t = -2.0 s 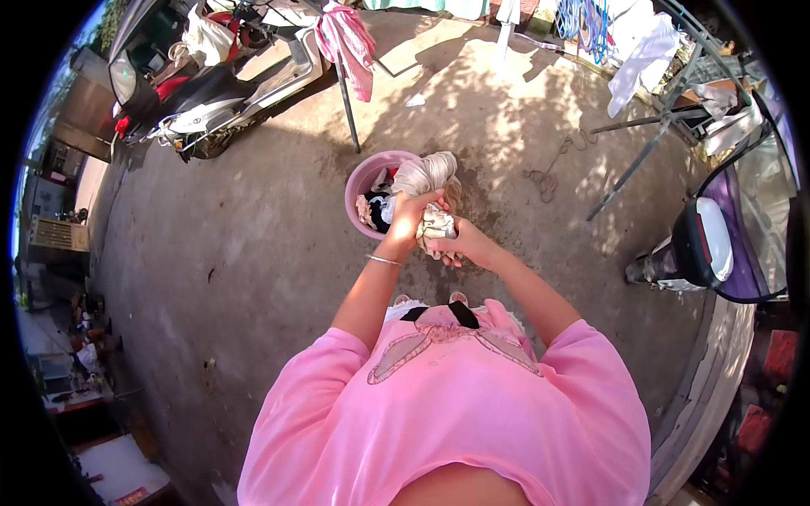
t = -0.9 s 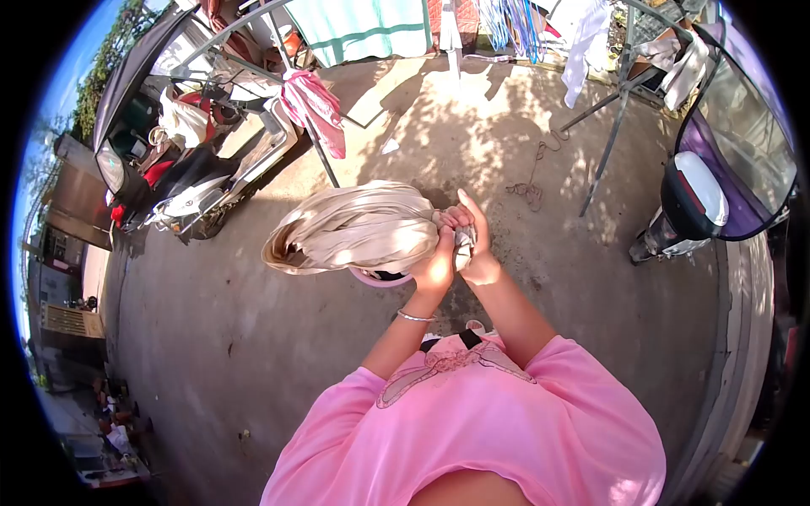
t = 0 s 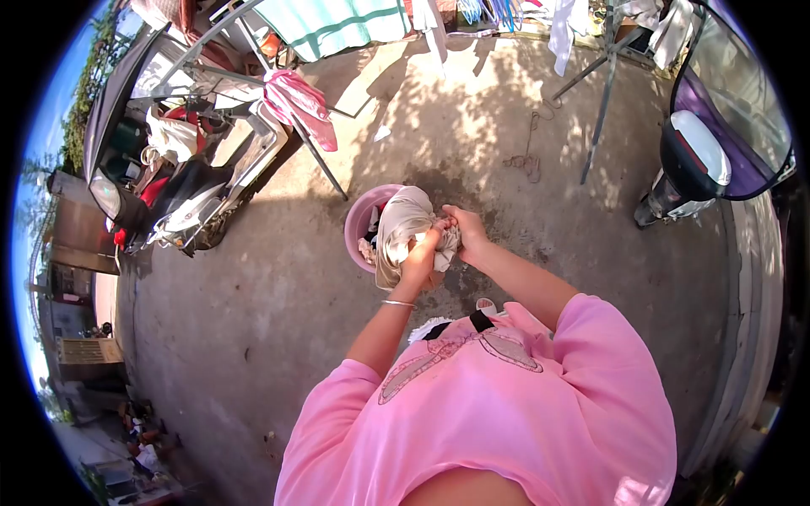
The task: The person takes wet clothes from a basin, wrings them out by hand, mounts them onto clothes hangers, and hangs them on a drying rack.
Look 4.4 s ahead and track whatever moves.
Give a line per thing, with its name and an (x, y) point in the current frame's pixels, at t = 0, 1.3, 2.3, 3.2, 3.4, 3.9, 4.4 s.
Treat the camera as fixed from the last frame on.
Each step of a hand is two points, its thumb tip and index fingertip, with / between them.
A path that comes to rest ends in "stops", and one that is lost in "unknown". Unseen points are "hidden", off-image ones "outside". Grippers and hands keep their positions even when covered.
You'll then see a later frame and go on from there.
beige pants: (408, 230) (452, 232) (490, 233) (409, 292) (386, 316) (410, 261) (509, 164)
left hand: (441, 228)/(446, 219) (395, 268)/(376, 245) (399, 225)/(389, 204) (359, 278)/(356, 262) (349, 259)/(377, 271) (366, 240)/(373, 193) (477, 123)/(487, 112)
right hand: (445, 205)/(445, 215) (473, 180)/(463, 174) (593, 138)/(573, 123) (459, 226)/(440, 207) (401, 288)/(388, 279) (487, 315)/(465, 284) (563, 175)/(560, 148)

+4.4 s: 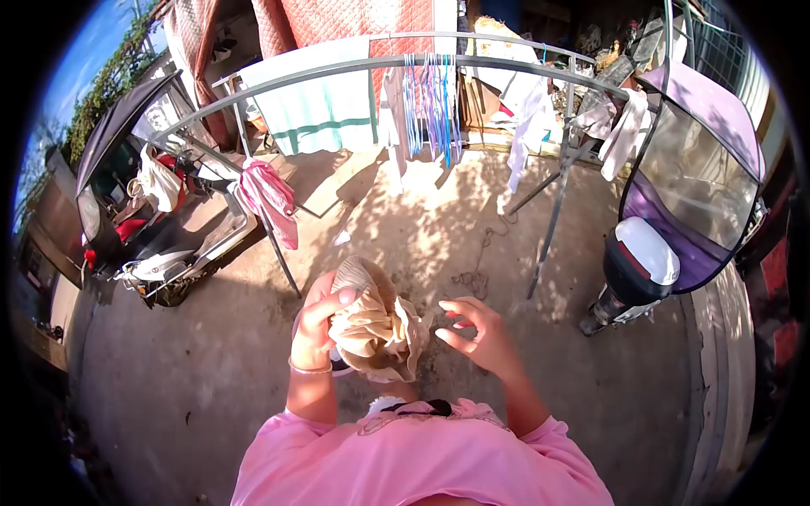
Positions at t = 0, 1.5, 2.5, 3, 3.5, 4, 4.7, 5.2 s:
beige pants: (375, 326) (364, 191) (363, 192) (403, 198) (469, 240) (539, 189) (551, 211) (550, 247)
purple clothes hanger: hidden (416, 100) (435, 168) (490, 230) (529, 234) (559, 233) (581, 188) (577, 186)
left hand: (349, 293)/(365, 279) (347, 174)/(354, 171) (356, 171)/(362, 172) (404, 163)/(402, 165) (460, 188)/(461, 184) (557, 210)/(554, 191) (555, 272)/(543, 253) (535, 228)/(533, 222)
right hand: (448, 324)/(448, 300) (416, 105)/(414, 96) (447, 177)/(449, 166) (503, 236)/(496, 228) (536, 233)/(524, 227) (557, 182)/(552, 180) (568, 166)/(565, 161) (578, 179)/(568, 179)

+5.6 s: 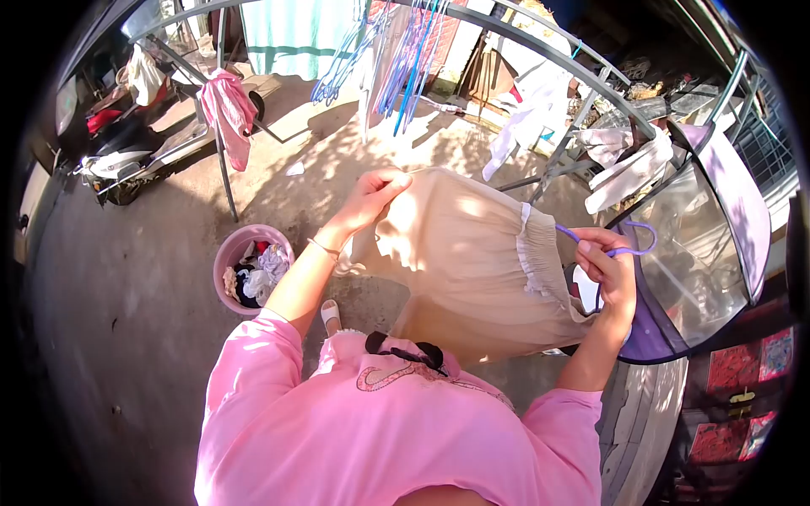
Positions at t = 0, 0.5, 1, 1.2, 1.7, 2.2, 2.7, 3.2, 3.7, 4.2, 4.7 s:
beige pants: (471, 266) (453, 270) (469, 261) (470, 257) (483, 244) (488, 125) (505, 67) (508, 76) (520, 70) (529, 70) (475, 142)
purple clothes hanger: (576, 238) (510, 223) (509, 193) (505, 178) (514, 160) (531, 64) (534, 26) (529, 34) (540, 33) (546, 37) (549, 42)
white garment on a blue hanger: (532, 108) (532, 108) (532, 108) (532, 108) (532, 108) (532, 108) (532, 108) (532, 108) (541, 104) (542, 132) (534, 137)
left hand: (408, 178)/(406, 196) (434, 204)/(430, 182) (439, 183)/(440, 169) (434, 174)/(435, 160) (449, 171)/(445, 142) (395, 186)/(398, 178) (408, 164)/(409, 161) (473, 135)/(472, 129) (524, 52)/(517, 42) (528, 58)/(527, 49) (531, 70)/(531, 57)
right hand: (575, 238)/(564, 228) (516, 221)/(504, 210) (539, 231)/(539, 202) (555, 247)/(558, 232) (553, 209)/(551, 210) (538, 98)/(534, 95) (534, 41)/(533, 42) (523, 49)/(524, 49) (567, 81)/(568, 75) (580, 90)/(583, 85) (564, 105)/(569, 99)

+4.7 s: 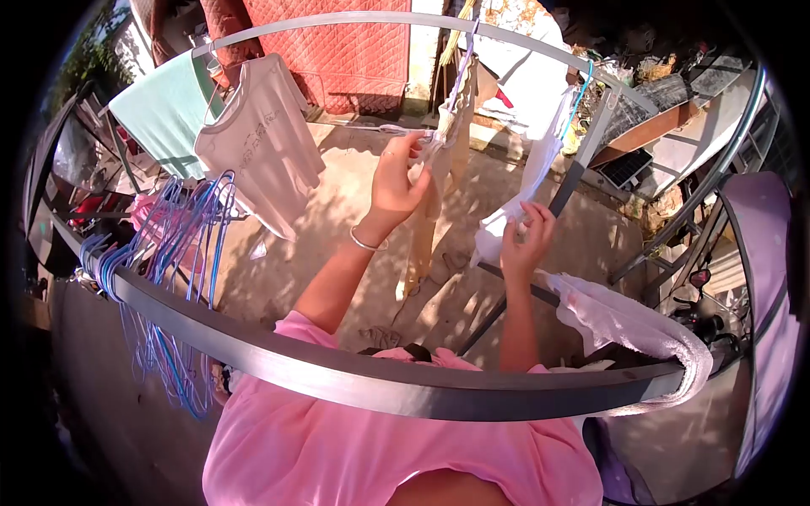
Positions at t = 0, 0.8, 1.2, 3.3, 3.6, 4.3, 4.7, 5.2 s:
left hand: (428, 165)/(421, 135) outside/(219, 491) unknown
right hand: (512, 217)/(524, 203) outside/(288, 480) unknown

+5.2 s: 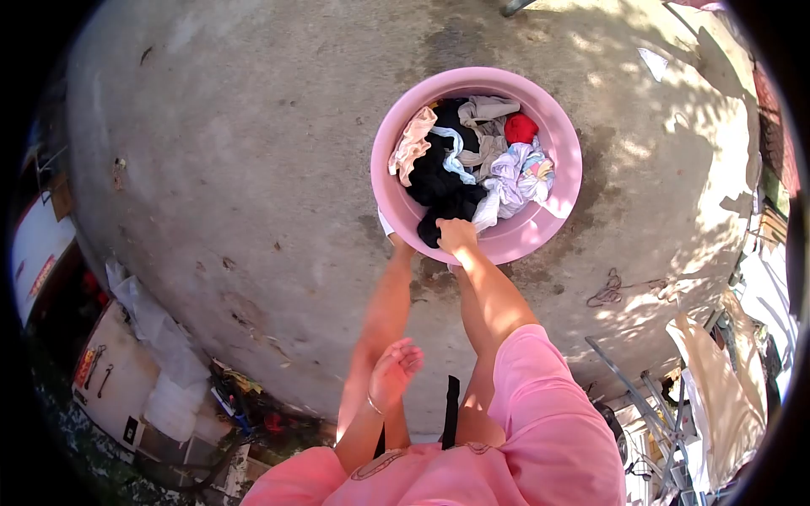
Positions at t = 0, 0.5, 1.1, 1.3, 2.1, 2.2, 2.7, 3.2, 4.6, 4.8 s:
black shorts: (443, 190) (452, 231) (470, 322) (491, 358) outside outside outside hidden outside outside
left hand: (395, 349)/(407, 336) (414, 345)/(424, 336) (459, 379)/(453, 350) (473, 456)/(482, 420) unknown
right hand: (442, 237)/(442, 220) (486, 314)/(486, 302) (536, 369)/(508, 349) (540, 361)/(507, 342) outside unknown

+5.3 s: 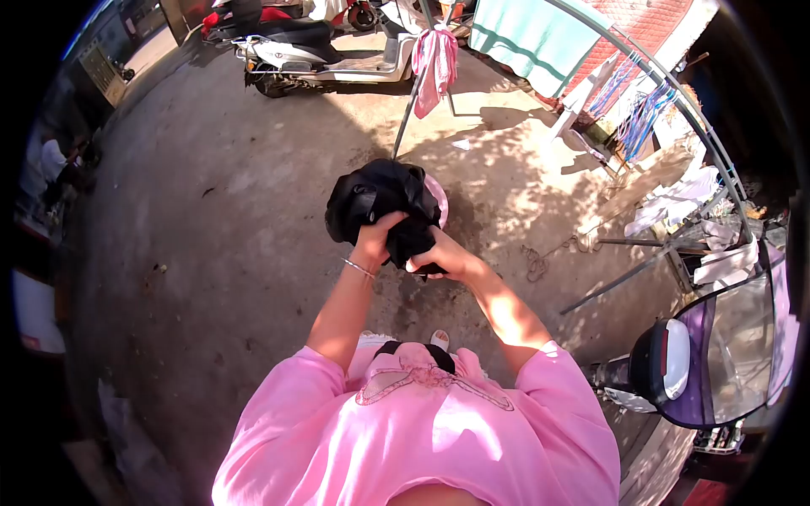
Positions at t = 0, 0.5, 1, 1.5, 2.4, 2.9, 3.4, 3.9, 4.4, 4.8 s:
black shorts: (386, 213) (438, 215) (481, 238) (507, 229) (540, 214) (534, 201) (544, 232) (490, 224) (509, 224) (507, 236)
left hand: (402, 207)/(408, 199) (451, 172)/(461, 179) (485, 192)/(498, 194) (487, 205)/(501, 206) (563, 227)/(569, 217) (561, 198)/(560, 195) (524, 203)/(535, 202) (528, 210)/(531, 206) (537, 231)/(538, 236) (509, 209)/(509, 217)
right hand: (409, 260)/(411, 249) (487, 222)/(481, 204) (505, 257)/(482, 238) (513, 229)/(528, 230) (567, 191)/(546, 194) (561, 192)/(559, 194) (558, 206)/(558, 210) (557, 228)/(552, 204) (514, 266)/(509, 239) (527, 255)/(512, 241)

